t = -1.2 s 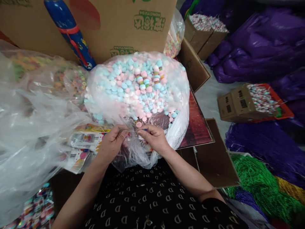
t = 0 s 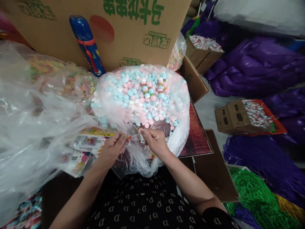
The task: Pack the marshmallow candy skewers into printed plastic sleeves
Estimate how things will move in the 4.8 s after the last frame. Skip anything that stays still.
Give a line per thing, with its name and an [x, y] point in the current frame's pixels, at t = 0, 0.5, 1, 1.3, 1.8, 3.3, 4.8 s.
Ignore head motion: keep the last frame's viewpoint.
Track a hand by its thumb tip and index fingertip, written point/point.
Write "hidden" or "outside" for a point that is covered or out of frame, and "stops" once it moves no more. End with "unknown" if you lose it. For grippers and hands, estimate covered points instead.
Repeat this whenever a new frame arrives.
printed plastic sleeve: [132, 137] [119, 130] [114, 129] [119, 133] [128, 136] [135, 142] [136, 139]
marshmallow candy skewer: [145, 90] [145, 91] [144, 102] [150, 126] [161, 131] [156, 142] [154, 142]
left hand: [127, 134]/[125, 143] [112, 130]/[110, 139] [109, 129]/[108, 138] [115, 132]/[112, 141] [122, 135]/[121, 139] [132, 142]/[132, 138] [138, 138]/[136, 136]
right hand: [141, 129]/[148, 142] [150, 105]/[150, 105] [160, 113]/[160, 117] [169, 130]/[168, 132] [179, 135]/[177, 137] [174, 141]/[173, 143] [172, 145]/[169, 146]

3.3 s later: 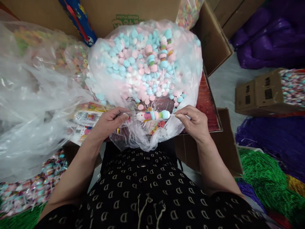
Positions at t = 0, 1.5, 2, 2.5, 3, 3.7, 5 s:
printed plastic sleeve: [132, 117] [132, 114] [135, 103] [124, 84] [124, 78] [118, 77] [117, 92]
marshmallow candy skewer: [153, 116] [154, 116] [156, 110] [154, 101] [155, 100] [149, 100] [146, 109]
left hand: [128, 117]/[129, 114] [134, 112]/[132, 110] [133, 100]/[136, 93] [131, 76]/[140, 79] [144, 85]/[149, 88] [138, 80]/[142, 86] [133, 90]/[136, 92]
right hand: [174, 116]/[174, 118] [171, 120]/[170, 121] [171, 117]/[168, 120] [166, 116]/[165, 116] [162, 116]/[158, 117] [158, 119]/[152, 118] [152, 121]/[147, 123]

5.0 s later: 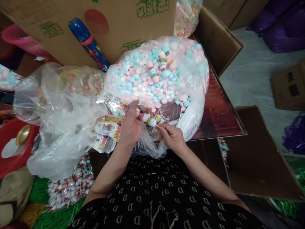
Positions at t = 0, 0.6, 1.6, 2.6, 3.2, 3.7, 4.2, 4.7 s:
printed plastic sleeve: [122, 106] [120, 107] [133, 112] [135, 117] [136, 117] [139, 119] [138, 118] [128, 117]
marshmallow candy skewer: [146, 118] [141, 118] [144, 118] [147, 115] [149, 116] [150, 119] [148, 117] [151, 110]
left hand: [134, 103]/[139, 104] [127, 100]/[131, 101] [143, 113]/[142, 121] [146, 117]/[145, 119] [145, 116]/[145, 123] [149, 120]/[148, 123] [146, 118]/[145, 121] [126, 110]/[136, 111]
right hand: [157, 128]/[154, 130] [156, 129]/[151, 129] [144, 123]/[142, 115] [146, 118]/[143, 109] [150, 115]/[143, 113] [150, 115]/[147, 121] [148, 111]/[143, 116] [148, 112]/[147, 110]

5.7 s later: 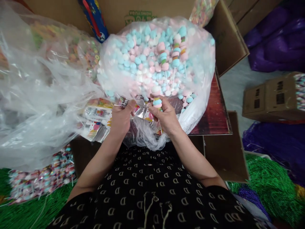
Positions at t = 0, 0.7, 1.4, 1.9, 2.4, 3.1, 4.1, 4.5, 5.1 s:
printed plastic sleeve: [133, 108] [135, 109] [135, 109] [124, 101] [129, 103] [131, 107] [129, 105] [124, 100] [129, 105]
marshmallow candy skewer: [157, 102] [159, 101] [159, 101] [163, 100] [161, 110] [157, 97] [153, 97] [155, 102] [159, 110]
right hand: [147, 106]/[150, 97] [148, 106]/[153, 96] [148, 105]/[152, 97] [157, 102]/[155, 97] [157, 115]/[155, 105] [147, 102]/[152, 91] [141, 101]/[145, 92] unknown

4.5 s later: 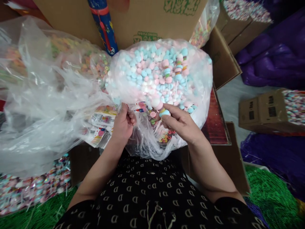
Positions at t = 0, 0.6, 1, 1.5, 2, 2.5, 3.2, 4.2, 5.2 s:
printed plastic sleeve: [131, 108] [136, 113] [138, 114] [139, 115] [136, 112] [127, 108] [134, 81] [140, 96] [139, 100]
marshmallow candy skewer: [161, 112] [164, 119] [162, 121] [156, 119] [153, 119] [145, 114] [149, 103] [148, 109] [146, 111]
left hand: [123, 99]/[128, 112] [131, 101]/[132, 115] [136, 106]/[136, 119] [147, 110]/[144, 110] [147, 110]/[143, 107] [139, 104]/[139, 104] [139, 93]/[141, 76] [144, 86]/[144, 90] [152, 98]/[149, 100]

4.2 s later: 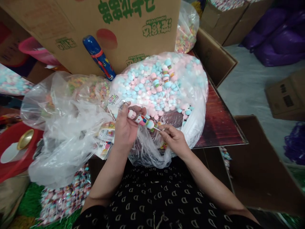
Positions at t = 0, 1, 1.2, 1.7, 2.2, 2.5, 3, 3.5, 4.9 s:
printed plastic sleeve: [127, 111] [128, 114] [127, 116] [128, 113] [132, 108] [133, 110] [134, 113] stops
marshmallow candy skewer: [142, 120] [141, 121] [139, 122] [139, 120] [139, 114] [140, 116] [142, 119] [141, 119] [135, 116]
left hand: [127, 104]/[131, 105] [137, 111]/[138, 113] [141, 114]/[143, 120] [144, 116]/[144, 115] [151, 124]/[151, 118] [152, 124]/[150, 124] [147, 120]/[148, 117] [152, 125]/[154, 123] [144, 120]/[147, 120]
right hand: [159, 131]/[157, 131] [152, 132]/[155, 135] [151, 134]/[152, 137] [150, 132]/[151, 134] [152, 131]/[152, 133] [152, 131]/[151, 121] [151, 130]/[148, 120] [150, 128]/[148, 122] [153, 133]/[150, 132]

